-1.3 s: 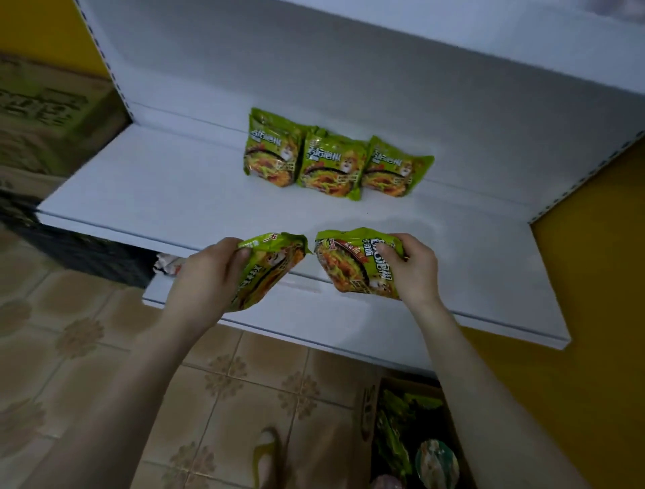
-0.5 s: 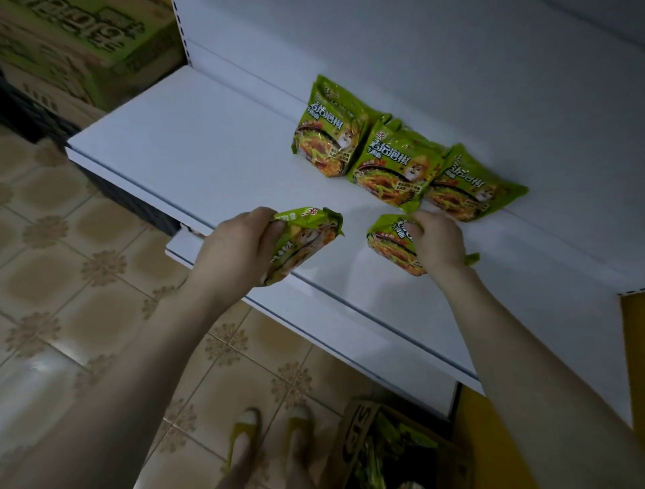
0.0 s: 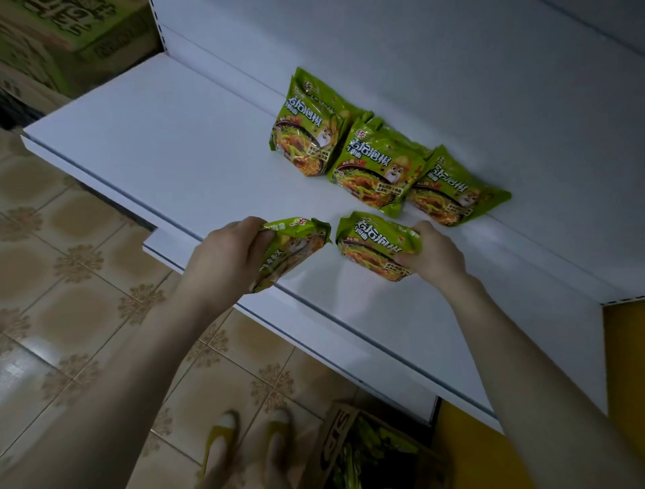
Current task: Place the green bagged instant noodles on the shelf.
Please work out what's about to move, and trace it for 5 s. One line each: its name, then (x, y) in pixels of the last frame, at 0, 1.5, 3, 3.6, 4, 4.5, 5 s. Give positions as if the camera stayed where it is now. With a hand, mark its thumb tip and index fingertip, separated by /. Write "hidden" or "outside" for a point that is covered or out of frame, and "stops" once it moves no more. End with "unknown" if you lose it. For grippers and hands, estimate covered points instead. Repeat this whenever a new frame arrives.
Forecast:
green instant noodle bag: (377, 245) (434, 204) stops
green instant noodle bag: (288, 251) (349, 238) (270, 191) (302, 159) (302, 146) (298, 147) (296, 144)
left hand: (270, 225)/(266, 225) (350, 216)/(337, 211) (217, 201)/(216, 179) (240, 219)/(236, 190) (238, 219)/(239, 202) (235, 219)/(241, 197) (284, 309)/(288, 303)
right hand: (396, 256)/(413, 238) (469, 199)/(480, 185) (293, 207)/(291, 196) (309, 176)/(322, 169) (310, 159)/(319, 159) (309, 162)/(321, 167) (363, 238)/(375, 238)

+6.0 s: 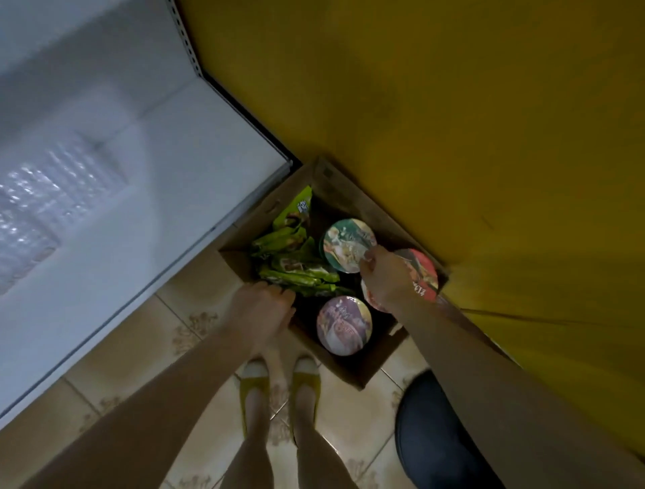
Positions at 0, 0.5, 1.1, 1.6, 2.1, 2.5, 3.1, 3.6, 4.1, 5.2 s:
green instant noodle bag: (307, 288) (307, 288) (310, 288) (313, 293) (267, 328) hidden hidden hidden hidden hidden
green instant noodle bag: (300, 267) (300, 267) (316, 269) (322, 250) hidden hidden hidden hidden hidden hidden
left hand: (286, 329)/(279, 313) (287, 285)/(295, 262) (289, 261)/(293, 259) (275, 251)/(277, 242) (161, 185)/(157, 200) unknown
right hand: (364, 259)/(367, 254) (326, 292)/(336, 288) (334, 284)/(335, 283) (338, 285)/(340, 285) (319, 267)/(329, 268) outside unknown

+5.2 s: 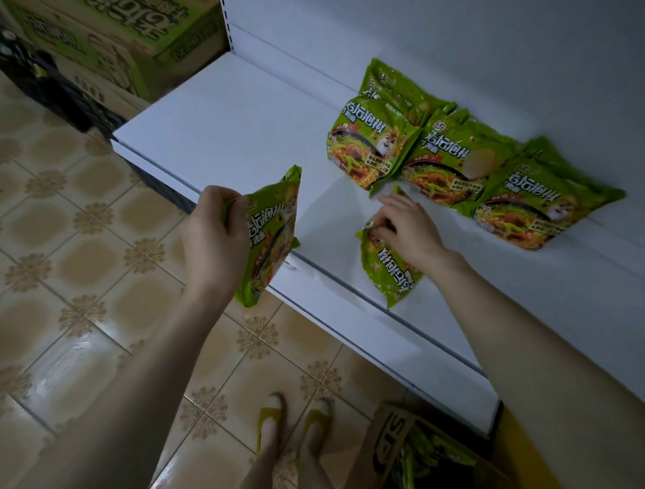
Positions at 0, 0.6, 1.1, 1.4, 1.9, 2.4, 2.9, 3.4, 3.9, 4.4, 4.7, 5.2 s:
green instant noodle bag: (391, 262) (444, 200) (441, 175) stops
green instant noodle bag: (270, 235) (308, 222) (323, 217) (335, 218) (364, 219) (434, 250) (498, 260) (527, 218) (519, 212) stops
left hand: (236, 193)/(235, 194) (281, 172)/(280, 174) (302, 168)/(301, 169) (316, 166)/(315, 167) (345, 165)/(350, 172) (427, 185)/(432, 194) (457, 245)/(442, 221) (437, 294)/(429, 285) (437, 295)/(427, 285) (502, 394)/(497, 387) outside outside
right hand: (373, 228)/(375, 223) (488, 210)/(493, 213) (481, 182)/(483, 188) (480, 181)/(476, 185) (496, 195)/(492, 188) (478, 260)/(475, 245) (532, 283)/(544, 277) (546, 241)/(563, 243) (541, 245)/(543, 243) (567, 342)/(566, 334) outside outside

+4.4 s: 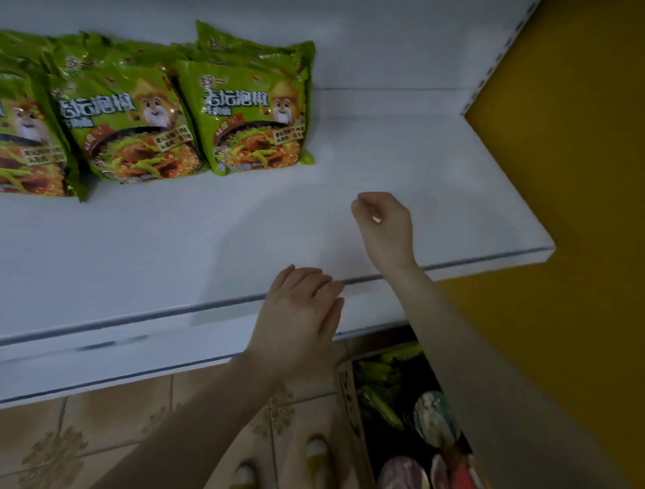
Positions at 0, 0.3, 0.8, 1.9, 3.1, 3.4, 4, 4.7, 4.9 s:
green instant noodle bag: (398, 354) (398, 354) (398, 354) (402, 355) (457, 369) (470, 350) (355, 261) (123, 248) (121, 258)
green instant noodle bag: (381, 406) (381, 406) (381, 406) (392, 405) (435, 420) (431, 412) (195, 374) outside outside
left hand: (334, 294)/(334, 290) (423, 387)/(409, 389) (393, 429)/(389, 429) (381, 389)/(384, 391) (411, 415)/(413, 405) (405, 407)/(398, 399) (127, 409)/(125, 399) outside outside
right hand: (356, 200)/(355, 195) (477, 319)/(475, 312) (455, 435)/(456, 432) (406, 356)/(403, 362) (470, 369)/(468, 376) (492, 351)/(492, 356) (380, 248)/(375, 256) (78, 202)/(77, 219) (46, 250)/(45, 266)

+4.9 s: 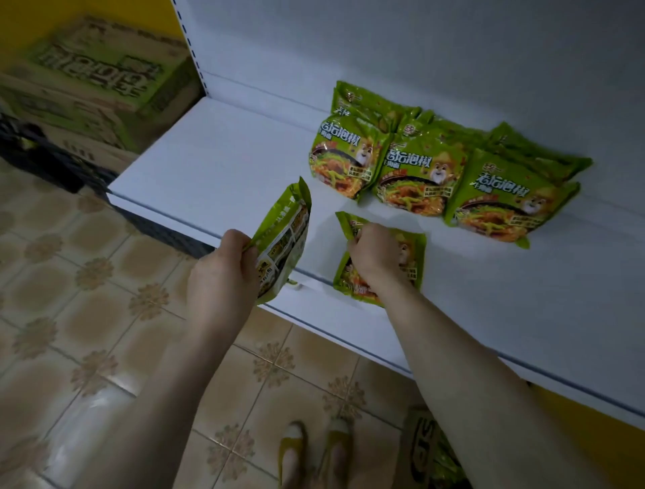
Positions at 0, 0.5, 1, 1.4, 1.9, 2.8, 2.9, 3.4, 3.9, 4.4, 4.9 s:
green instant noodle bag: (381, 259) (374, 271) (369, 270) (347, 175) (343, 166) (337, 163) stops
green instant noodle bag: (280, 242) (273, 247) (269, 246) (244, 232) (247, 222) (372, 200) (383, 209) (398, 246) (418, 218) (430, 190) (420, 184)
left hand: (247, 243)/(246, 249) (241, 250)/(239, 255) (238, 252)/(238, 256) (214, 240)/(214, 250) (221, 232)/(221, 241) (374, 239)/(369, 234) (397, 242)/(389, 236) (353, 239)/(348, 216) (379, 228)/(366, 211) (387, 274)/(366, 246) (388, 273)/(367, 245)
right hand: (355, 238)/(362, 252) (420, 253)/(419, 270) (388, 264)/(392, 264) (361, 188)/(370, 183) (359, 171)/(377, 171) (373, 182)/(371, 184) (384, 194)/(383, 181) (398, 221)/(387, 196) (424, 241)/(429, 221) (436, 206)/(446, 201) (424, 203)/(453, 201)

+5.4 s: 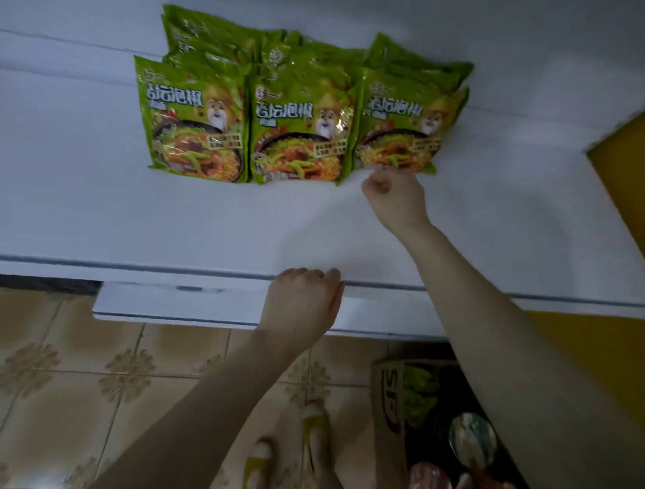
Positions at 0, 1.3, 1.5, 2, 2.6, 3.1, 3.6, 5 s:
green instant noodle bag: hidden (459, 410) (459, 410) (432, 400) (430, 400) (440, 405) (466, 391) (461, 385)
green instant noodle bag: hidden (445, 422) (445, 422) (412, 409) (408, 411) (416, 418) (438, 416) (413, 407)
left hand: (333, 284)/(323, 298) (448, 419)/(438, 418) (429, 402)/(421, 400) (400, 391)/(397, 389) (402, 387)/(400, 385) (415, 398)/(416, 396) (432, 396)/(436, 389) (433, 384)/(438, 382)
right hand: (367, 178)/(364, 186) (481, 454)/(478, 462) (450, 434)/(446, 445) (409, 406)/(407, 411) (412, 412)/(410, 418) (421, 429)/(416, 427) (430, 435)/(423, 427) (418, 416)/(415, 411)

